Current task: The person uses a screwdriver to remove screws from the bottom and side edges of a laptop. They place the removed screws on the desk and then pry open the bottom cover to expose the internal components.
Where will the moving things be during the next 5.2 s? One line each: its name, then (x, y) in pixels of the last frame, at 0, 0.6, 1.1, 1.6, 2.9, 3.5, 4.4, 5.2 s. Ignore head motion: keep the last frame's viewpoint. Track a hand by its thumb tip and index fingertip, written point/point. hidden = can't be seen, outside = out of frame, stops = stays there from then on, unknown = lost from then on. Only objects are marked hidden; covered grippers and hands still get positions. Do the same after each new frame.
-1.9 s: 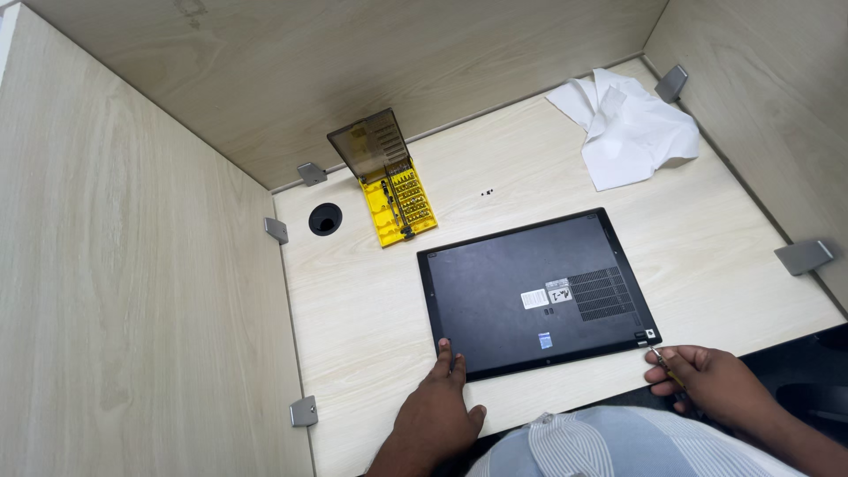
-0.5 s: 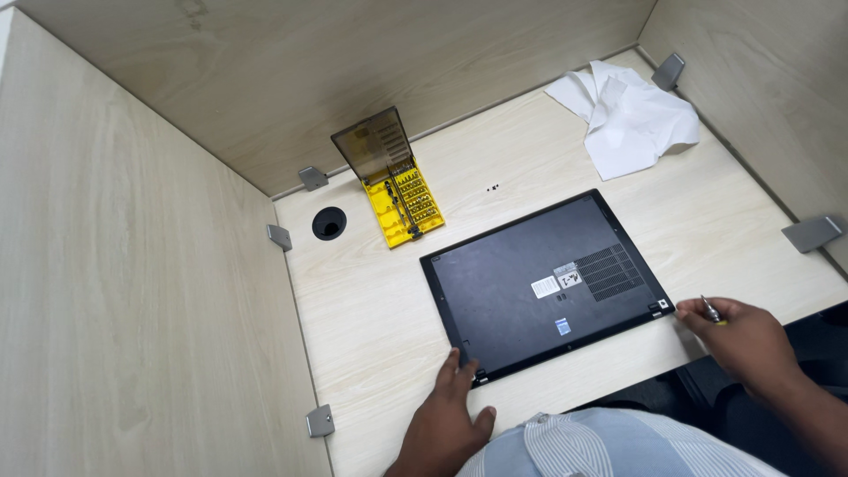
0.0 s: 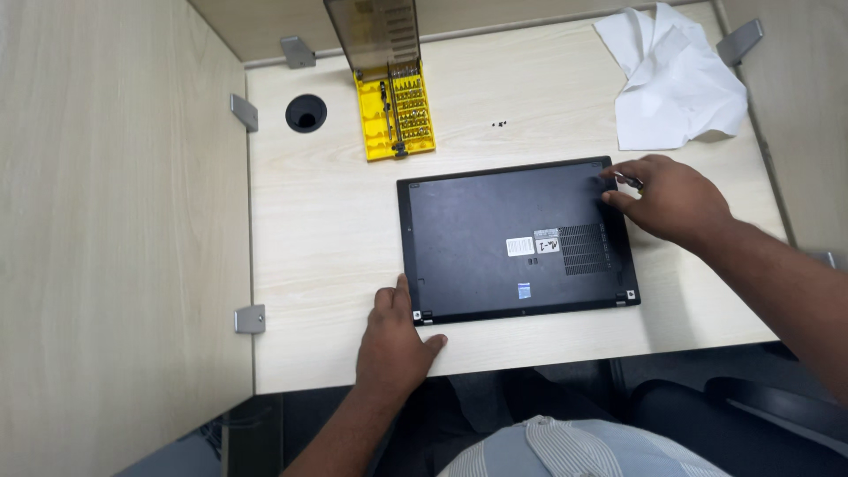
black laptop: (518, 241) (519, 251) (523, 250) (523, 247) (524, 267) (528, 257) (537, 245) (533, 237)
yellow and black screwdriver: (635, 184) (535, 172) (532, 175) (519, 187) (681, 333) (688, 295) (653, 180) (639, 154)
left hand: (443, 342)/(396, 277) (448, 330)/(406, 276) (454, 329)/(413, 292) (449, 324)/(409, 286) (444, 283)/(420, 294) (451, 281)/(409, 267) (484, 227)/(464, 186) (482, 225)/(465, 181)
right hand: (603, 200)/(607, 179) (524, 202)/(525, 177) (526, 197)/(528, 179) (507, 204)/(520, 195) (629, 294)/(637, 296) (639, 280)/(645, 272) (622, 192)/(622, 170) (626, 156)/(629, 154)

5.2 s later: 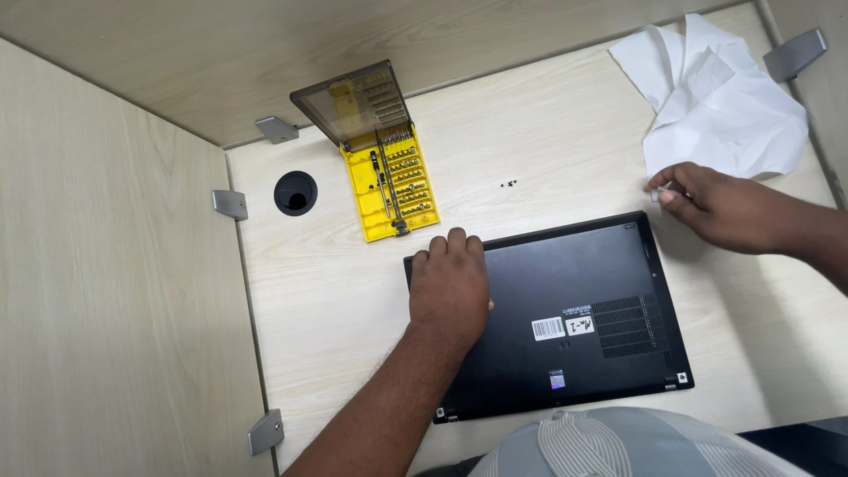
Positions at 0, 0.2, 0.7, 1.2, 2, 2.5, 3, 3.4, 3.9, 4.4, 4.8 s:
black laptop: (549, 318) (541, 316) (533, 318) (524, 330) (527, 333) (522, 336) (523, 334) (524, 332) (527, 331) (524, 332) (520, 334)
yellow and black screwdriver: (672, 192) (677, 193) (666, 200) (684, 199) (690, 215) (678, 233) (711, 243) (690, 292) (684, 299) (679, 348) (666, 354)
left hand: (489, 306)/(465, 255) (512, 299)/(484, 252) (537, 294)/(502, 256) (541, 296)/(503, 267) (540, 300)/(507, 272) (543, 305)/(522, 262) (547, 303)/(524, 261) (549, 306)/(528, 256) (546, 300)/(530, 257) (547, 295)/(527, 256) (535, 291)/(516, 266)
right hand: (656, 200)/(660, 188) (650, 206)/(653, 199) (643, 218)/(646, 213) (643, 244)/(645, 242) (665, 242)/(661, 226) (654, 254)/(661, 248) (666, 254)/(666, 260) (667, 298)/(673, 302) (673, 307)/(676, 298) (656, 352)/(656, 347) (649, 353)/(654, 353)

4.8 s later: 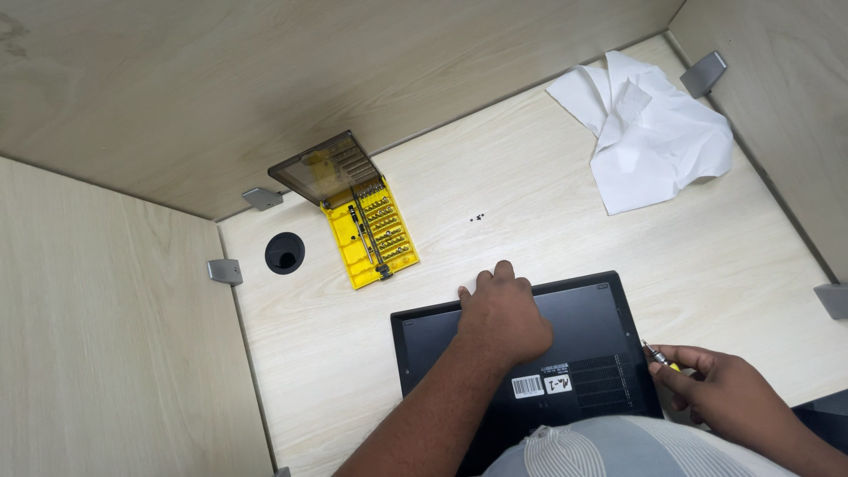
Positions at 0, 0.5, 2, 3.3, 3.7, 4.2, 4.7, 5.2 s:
yellow and black screwdriver: (676, 368) (648, 327) (642, 302) (651, 302) (650, 295) (726, 355) (732, 441) (712, 426)
left hand: (533, 328)/(512, 305) (522, 323)/(496, 284) (415, 354)/(388, 355) (410, 349)/(392, 356) (409, 347)/(388, 355) (438, 412)/(391, 392) outside/(411, 460) outside/(417, 468)
right hand: (659, 370)/(665, 369) (638, 336)/(648, 331) (612, 338)/(645, 317) (639, 314)/(642, 313) (635, 303)/(646, 298) (677, 357)/(689, 366) (688, 434)/(679, 432) (676, 425)/(678, 417)

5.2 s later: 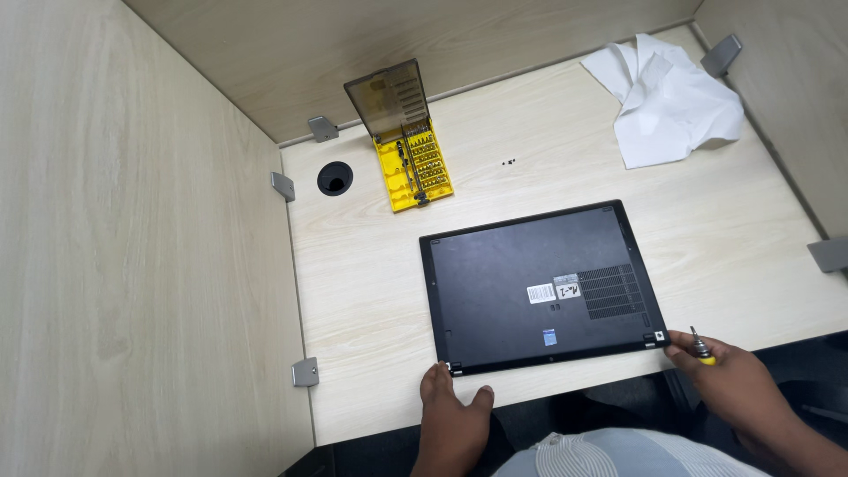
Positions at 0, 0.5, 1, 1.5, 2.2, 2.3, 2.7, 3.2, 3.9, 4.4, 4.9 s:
black laptop: (543, 288) (542, 290) (541, 303) (552, 257) (581, 159) (577, 154) (529, 157) (595, 268) (573, 253) (595, 254) (594, 253)
yellow and black screwdriver: (706, 356) (696, 327) (677, 321) (731, 285) (831, 218) (825, 221) (796, 236) (729, 248) (757, 199) (763, 221) (799, 265)
left hand: (486, 388)/(436, 369) (471, 379)/(441, 369) (475, 355)/(454, 389) (454, 331)/(453, 318) (372, 344)/(373, 255) (367, 337)/(369, 259) (361, 307)/(363, 294) (532, 287)/(483, 261) (528, 291)/(486, 259) (667, 203)/(610, 228) (663, 221)/(610, 242)
right hand: (673, 353)/(675, 353) (668, 332)/(685, 349) (653, 319)/(687, 338) (693, 281)/(683, 268) (843, 121)/(822, 186) (846, 123)/(814, 182) (746, 188)/(739, 207) (667, 214)/(663, 201) (677, 211)/(682, 179) (712, 223)/(729, 148) (772, 244)/(749, 238)

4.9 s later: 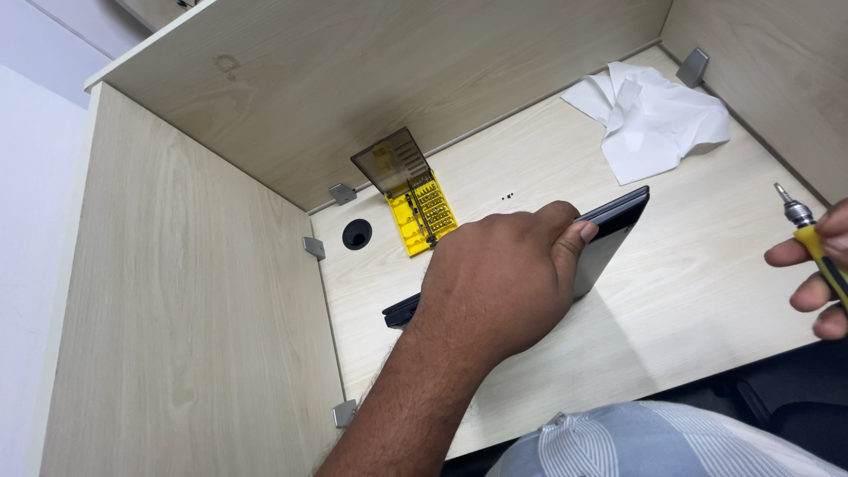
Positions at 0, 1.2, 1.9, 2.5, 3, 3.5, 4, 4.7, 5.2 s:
black laptop: (543, 265) (556, 258) (557, 260) (558, 261) (557, 262) (558, 263) (592, 272) (598, 307) (606, 311)
yellow and black screwdriver: (819, 254) (765, 210) (759, 212) (755, 214) (748, 227) (742, 200) (747, 198) (758, 191) (716, 214)
left hand: (588, 230)/(563, 254) (600, 228)/(581, 240) (598, 232)/(580, 243) (599, 233)/(580, 246) (598, 236)/(583, 248) (603, 238)/(585, 246) (591, 257)/(565, 261) (540, 314)/(509, 284) (465, 315)/(457, 291)
right hand: (782, 236)/(762, 232) (739, 203)/(750, 206) (737, 204)/(745, 210) (729, 207)/(745, 207) (724, 218)/(722, 209) (740, 185)/(722, 196) (806, 199)/(775, 179) (683, 207)/(687, 186) (650, 227)/(662, 216)

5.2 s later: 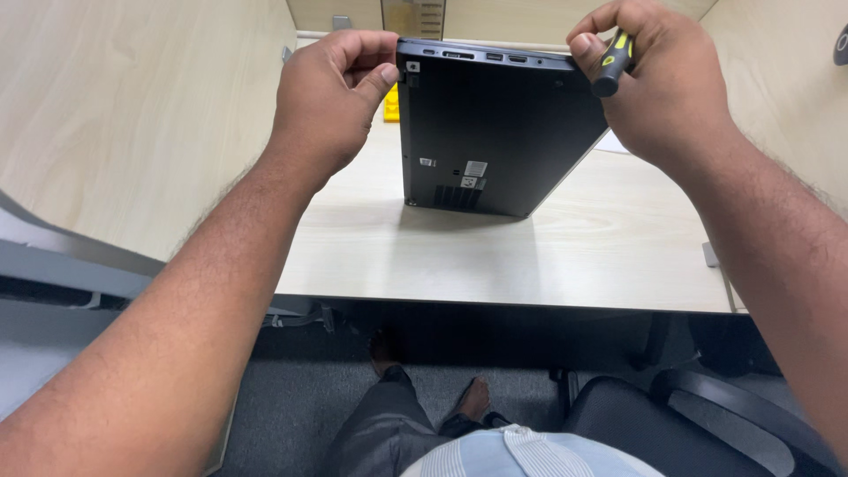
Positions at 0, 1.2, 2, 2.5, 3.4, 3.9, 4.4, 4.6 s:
black laptop: (501, 126) (501, 132) (500, 135) (511, 123) (527, 118) stops
yellow and black screwdriver: (616, 56) (628, 71) (621, 83) (700, 102) (694, 135) (676, 131) (815, 83) (770, 130)
left hand: (392, 66)/(396, 46) (414, 95)/(410, 91) (425, 53)/(454, 65) (428, 36)/(449, 46) (437, 28)/(459, 47) (443, 25)/(447, 36) (450, 28)/(457, 68) (454, 27)/(466, 45)
right hand: (571, 38)/(581, 52) (582, 48)/(586, 68) (576, 60)/(585, 75) (658, 99)/(664, 106) (650, 116)/(670, 86) (636, 125)/(648, 88) (793, 98)/(750, 89) (808, 107)/(728, 139)

